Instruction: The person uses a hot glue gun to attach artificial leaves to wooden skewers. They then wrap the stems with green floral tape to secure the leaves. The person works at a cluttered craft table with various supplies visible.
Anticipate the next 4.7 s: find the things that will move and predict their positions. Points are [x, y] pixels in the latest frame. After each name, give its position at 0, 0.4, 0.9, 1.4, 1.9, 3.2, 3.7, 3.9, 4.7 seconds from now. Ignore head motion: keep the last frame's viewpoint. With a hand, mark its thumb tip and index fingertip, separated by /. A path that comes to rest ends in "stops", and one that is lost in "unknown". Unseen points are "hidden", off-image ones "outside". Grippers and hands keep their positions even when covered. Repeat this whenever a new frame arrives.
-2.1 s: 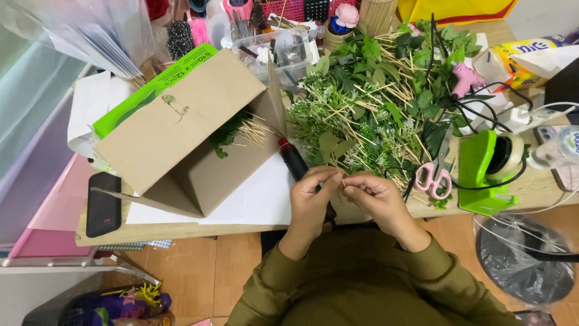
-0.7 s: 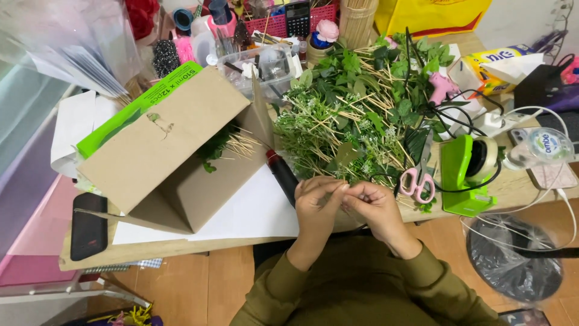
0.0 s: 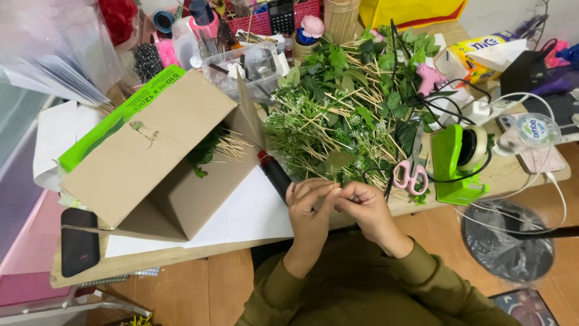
green artificial leaf sprig on a wooden skewer: [339, 166] [335, 173] [329, 171] [335, 175] [354, 185] [445, 164] [448, 166] [459, 172] [451, 162]
left hand: [337, 188]/[337, 187] [342, 192]/[341, 197] [339, 191]/[338, 193] [334, 195]/[336, 196] [344, 206]/[345, 203] [441, 183]/[449, 183] [443, 190]/[448, 189] [444, 191]/[449, 192] [448, 180]/[456, 176]
right hand: [332, 198]/[335, 198] [337, 203]/[338, 201] [333, 209]/[333, 208] [350, 198]/[348, 184] [344, 195]/[345, 197] [491, 178]/[502, 172] [448, 182]/[451, 182] [446, 183]/[452, 184] [483, 173]/[481, 177]

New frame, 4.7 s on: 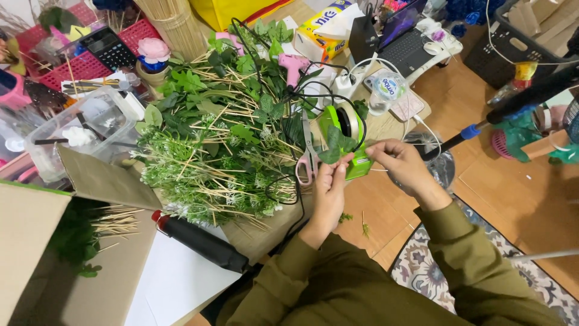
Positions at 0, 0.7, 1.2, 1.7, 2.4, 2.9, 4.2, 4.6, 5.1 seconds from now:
green artificial leaf sprig on a wooden skewer: [337, 148] [350, 161] [346, 161] [343, 164] [345, 166] [344, 166] [339, 156] [320, 150] [276, 168]
left hand: [342, 166]/[347, 159] [346, 175]/[350, 169] [343, 175]/[346, 162] [341, 181]/[346, 169] [346, 184]/[347, 166] [345, 183]/[346, 166] [340, 177]/[346, 176] [325, 181]/[331, 176] [288, 201]/[287, 187]
right hand: [365, 149]/[365, 151] [361, 152]/[360, 151] [364, 149]/[363, 151] [367, 146]/[368, 151] [369, 157]/[370, 159] [373, 167]/[374, 172] [374, 172]/[376, 169] [371, 168]/[374, 165] [374, 164]/[377, 169]

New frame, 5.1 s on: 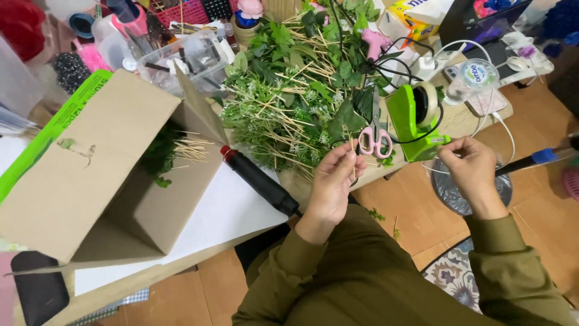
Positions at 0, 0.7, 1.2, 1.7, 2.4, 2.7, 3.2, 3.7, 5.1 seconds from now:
green artificial leaf sprig on a wooden skewer: [348, 124] [300, 130] [282, 135] [285, 132] [270, 132] [275, 134] [271, 135] [267, 141] [257, 139]
left hand: [352, 157]/[353, 146] [305, 166]/[306, 149] [283, 154]/[286, 150] [275, 152]/[280, 144] [279, 163]/[279, 151] [281, 164]/[278, 154] [280, 166]/[277, 155] [279, 168]/[278, 156] [269, 171]/[267, 160]
right hand: [440, 148]/[442, 153] [388, 169]/[389, 169] [344, 176]/[348, 175] [341, 177]/[345, 176] [299, 172]/[301, 173] [292, 170]/[293, 170] [286, 169]/[286, 169] [287, 175]/[290, 176] [295, 172]/[300, 174]

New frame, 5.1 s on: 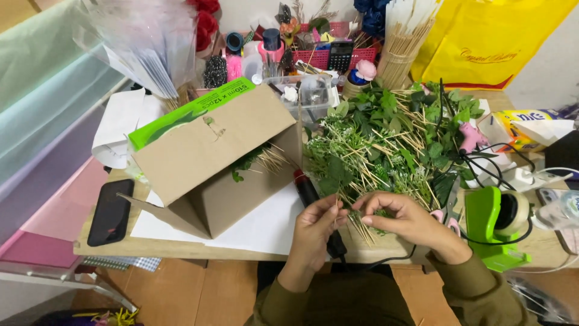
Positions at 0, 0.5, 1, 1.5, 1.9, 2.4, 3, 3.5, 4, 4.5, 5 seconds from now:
green artificial leaf sprig on a wooden skewer: [337, 177] [343, 183] [353, 184] [357, 188] [358, 190] [363, 201] [373, 211] [373, 208] [356, 200] [364, 206] [372, 213]
left hand: [336, 209]/[337, 198] [342, 214]/[341, 202] [348, 218]/[348, 205] [350, 223]/[351, 209] [349, 224]/[350, 210] [349, 226]/[351, 219] [358, 237]/[361, 230] [351, 233]/[358, 226] [348, 228]/[349, 219] [351, 225]/[353, 219] [357, 233]/[364, 230]
right hand: [364, 221]/[368, 224] [360, 227]/[362, 230] [361, 222]/[364, 224] [360, 221]/[356, 217] [357, 217]/[354, 213] [356, 218]/[346, 201] [365, 232]/[360, 221] [362, 224]/[365, 219] [362, 224]/[361, 212] [357, 221]/[360, 218] [369, 227]/[366, 220]

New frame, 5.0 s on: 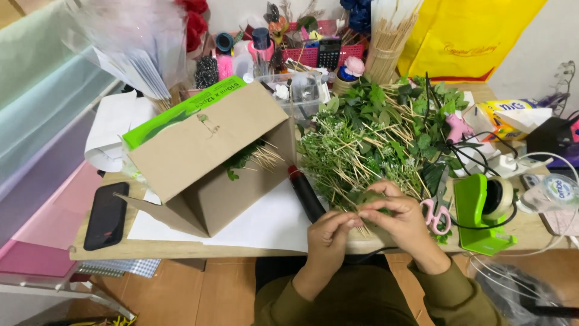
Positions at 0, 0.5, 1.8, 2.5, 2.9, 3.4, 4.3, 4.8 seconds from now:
green artificial leaf sprig on a wooden skewer: [366, 201] [369, 199] [361, 203] [370, 207] [382, 213] [372, 222] [332, 253] [357, 236]
left hand: [353, 221]/[359, 217] [361, 219]/[361, 216] [361, 233]/[368, 237] [366, 235]/[371, 239] [365, 235]/[373, 238] [352, 242]/[354, 238] [317, 285]/[325, 284] [349, 279]/[355, 282]
right hand: [365, 215]/[361, 208] [366, 212]/[364, 187] [362, 217]/[363, 224] [370, 230]/[386, 235] [377, 230]/[374, 225] [362, 236]/[363, 234] [321, 273]/[317, 275] [352, 263]/[348, 260]

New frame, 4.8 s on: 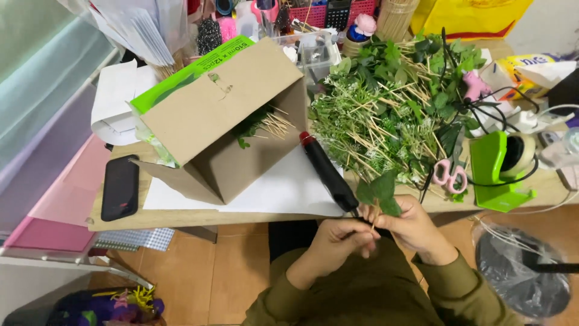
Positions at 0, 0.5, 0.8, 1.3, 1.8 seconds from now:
green artificial leaf sprig on a wooden skewer: [379, 195] [382, 160] [379, 176] [359, 176] [289, 176]
left hand: [371, 236]/[377, 239] [376, 192]/[368, 179] [383, 188]/[384, 188] [367, 189]/[366, 189] [295, 189]/[298, 186]
right hand: [374, 221]/[370, 218] [382, 183]/[382, 183] [378, 200]/[379, 194] [360, 201]/[360, 198] [340, 195]/[338, 178]

